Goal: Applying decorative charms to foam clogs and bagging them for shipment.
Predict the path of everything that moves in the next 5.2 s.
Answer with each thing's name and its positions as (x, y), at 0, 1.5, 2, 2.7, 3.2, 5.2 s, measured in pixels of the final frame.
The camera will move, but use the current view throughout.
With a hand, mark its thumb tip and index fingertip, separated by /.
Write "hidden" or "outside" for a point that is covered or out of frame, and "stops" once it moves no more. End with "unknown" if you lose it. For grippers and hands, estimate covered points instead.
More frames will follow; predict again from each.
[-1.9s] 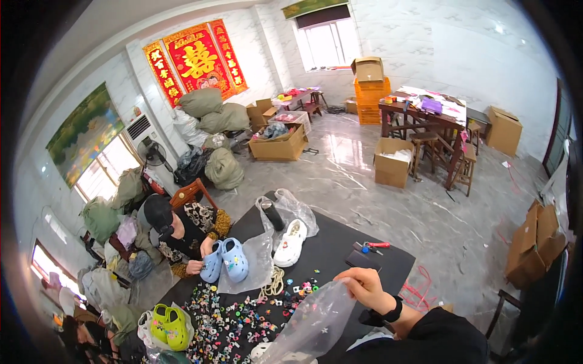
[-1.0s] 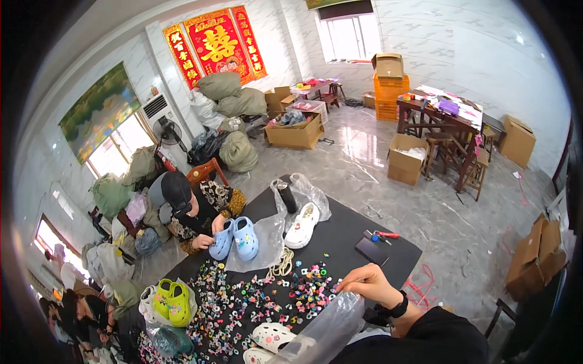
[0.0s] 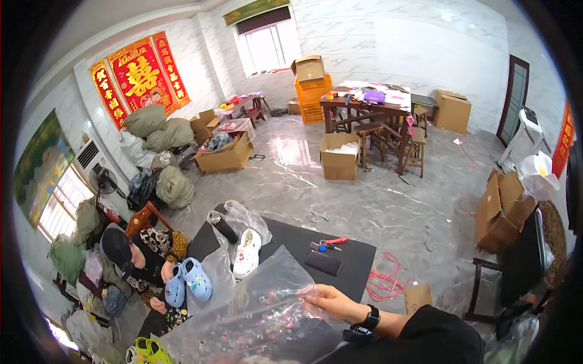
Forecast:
clear plastic bag: (260, 318) (281, 285) (296, 324) outside outside outside
left hand: outside (242, 349)/(232, 339) (255, 362)/(248, 355) outside outside outside
right hand: (307, 301)/(295, 300) (312, 265)/(298, 265) (319, 289)/(313, 290) (274, 331)/(268, 333) (256, 354)/(250, 356) (251, 362)/outside

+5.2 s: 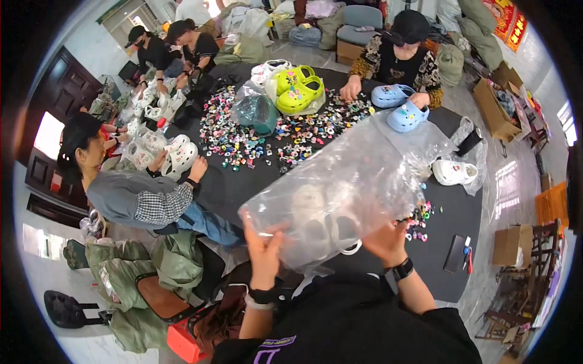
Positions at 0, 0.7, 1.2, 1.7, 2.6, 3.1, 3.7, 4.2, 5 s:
clear plastic bag: (342, 191) (352, 206) (330, 201) (330, 196) (334, 224) (322, 218) (324, 234) (332, 246) (338, 241)
left hand: (280, 234)/(245, 210) (295, 244)/(296, 216) (297, 230)/(297, 213) (297, 235)/(290, 227) (303, 230)/(289, 196) (282, 224)/(262, 202) (290, 247)/(289, 224) (297, 245)/(295, 238) (311, 249)/(299, 239)
right hand: (410, 220)/(369, 192) (375, 238)/(370, 231) (369, 221)/(363, 209) (373, 218)/(372, 212) (380, 219)/(393, 186) (354, 212)/(357, 195) (356, 233)/(359, 205) (369, 232)/(369, 224) (359, 232)/(355, 223)

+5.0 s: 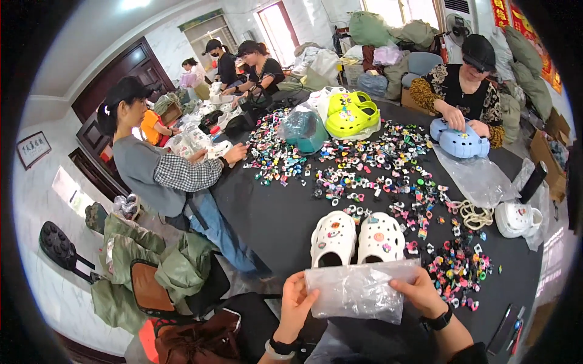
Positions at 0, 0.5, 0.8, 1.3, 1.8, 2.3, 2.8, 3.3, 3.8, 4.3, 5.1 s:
clear plastic bag: (359, 290) (330, 323) (293, 340) (274, 346) (313, 363) outside outside (327, 344) (330, 342) (311, 324) (312, 297)
left hand: (318, 291)/(307, 274) (305, 345)/(314, 315) (259, 339)/(294, 315) (271, 341)/(282, 325) outside/(305, 352) outside/(286, 351) (263, 356)/(283, 363) outside/(317, 347) (331, 355)/(323, 331) (312, 336)/(298, 317) (306, 310)/(300, 301)
right hand: (392, 285)/(389, 271) (366, 344)/(353, 340) (333, 363)/(308, 360) outside/(296, 363) outside/(316, 335) outside outside (340, 357)/(335, 354) (335, 359)/(336, 351) (326, 332)/(331, 320) (333, 288)/(339, 274)

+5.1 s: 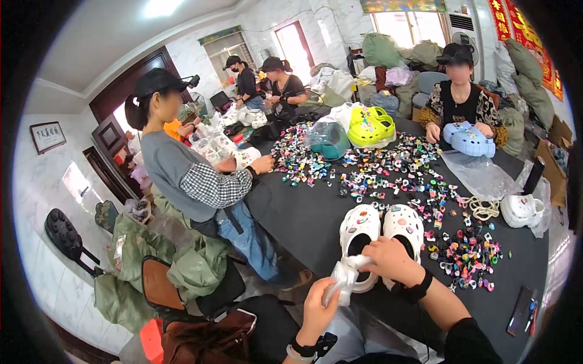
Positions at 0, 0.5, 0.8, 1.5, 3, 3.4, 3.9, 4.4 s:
clear plastic bag: (343, 278) (351, 256) (356, 261) hidden hidden hidden hidden hidden
white foam clog with charms: (404, 237) (404, 237) (404, 237) (404, 237) (402, 247) (401, 246) (401, 247) (397, 248)
left hand: (338, 292)/(333, 282) (353, 274)/(354, 261) (359, 278)/(360, 266) (369, 251)/(369, 246) (379, 276)/(382, 263) (373, 271)/(375, 264) (370, 296)/(368, 292) (367, 290)/(368, 286)
right hand: (363, 270)/(368, 256) (365, 251)/(367, 234) (385, 254)/(378, 236) (403, 251)/(392, 243) (410, 235)/(402, 228) (407, 231)/(401, 221) (412, 232)/(409, 223) (414, 235)/(421, 221)

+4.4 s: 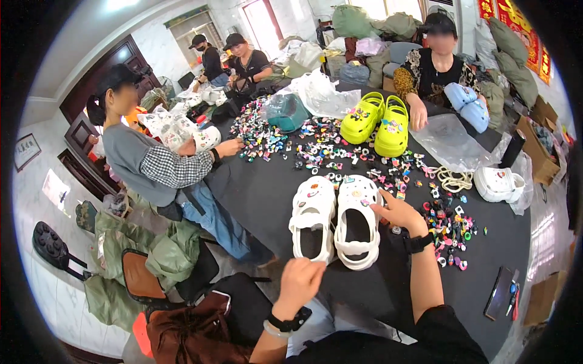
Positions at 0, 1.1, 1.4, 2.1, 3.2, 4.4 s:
white foam clog with charms: (313, 218) (282, 201) (282, 198) (284, 205) stops
white foam clog with charms: (358, 221) (317, 221) stops
teal-handled scissors: hidden hidden hidden hidden (270, 204) (285, 274)
thin shoe tie string: hidden hidden hidden (270, 254) (260, 245) (257, 258)
left hand: (321, 268)/(322, 264) (291, 225)/(279, 229) (290, 221)/(282, 218) (271, 259)/(269, 258) (258, 252)/(257, 245) (252, 260)/(250, 259)
right hand: (373, 208)/(383, 192) (338, 225)/(347, 195) (337, 228)/(348, 199) (337, 240)/(341, 219) (278, 227)/(277, 218) (269, 279)/(274, 277)

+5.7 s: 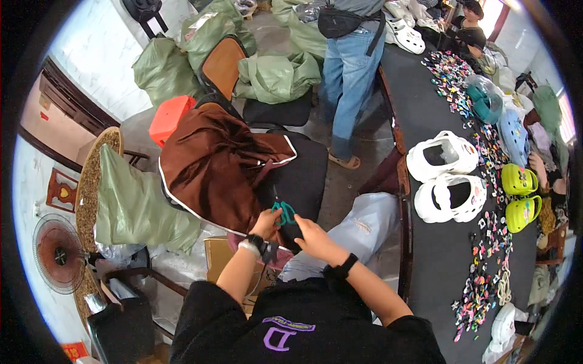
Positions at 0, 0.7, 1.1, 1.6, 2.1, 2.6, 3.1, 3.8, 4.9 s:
white foam clog with charms: (443, 157) (443, 157) (443, 157) (443, 157) (443, 157) (445, 146) (450, 163) (445, 163) (459, 200)
white foam clog with charms: (450, 198) (450, 198) (450, 198) (450, 198) (450, 198) (445, 189) (430, 174) (421, 152) (428, 187)
teal-handled scissors: (281, 209) (280, 197) stops
left hand: (275, 209)/(276, 215) (229, 285)/(227, 284) (237, 285)/(225, 285) (227, 224)/(226, 220) (423, 166)/(428, 150) (432, 165)/(429, 158) (430, 133)/(441, 141) (430, 133)/(442, 134) (447, 156)/(463, 158)
right hand: (294, 242)/(293, 216) (345, 248)/(346, 227) (354, 250)/(356, 228) (439, 267)/(441, 239) (475, 236)/(472, 225) (455, 229)/(450, 221) (453, 229)/(447, 222) (472, 223)/(473, 218) (487, 243)/(487, 239)

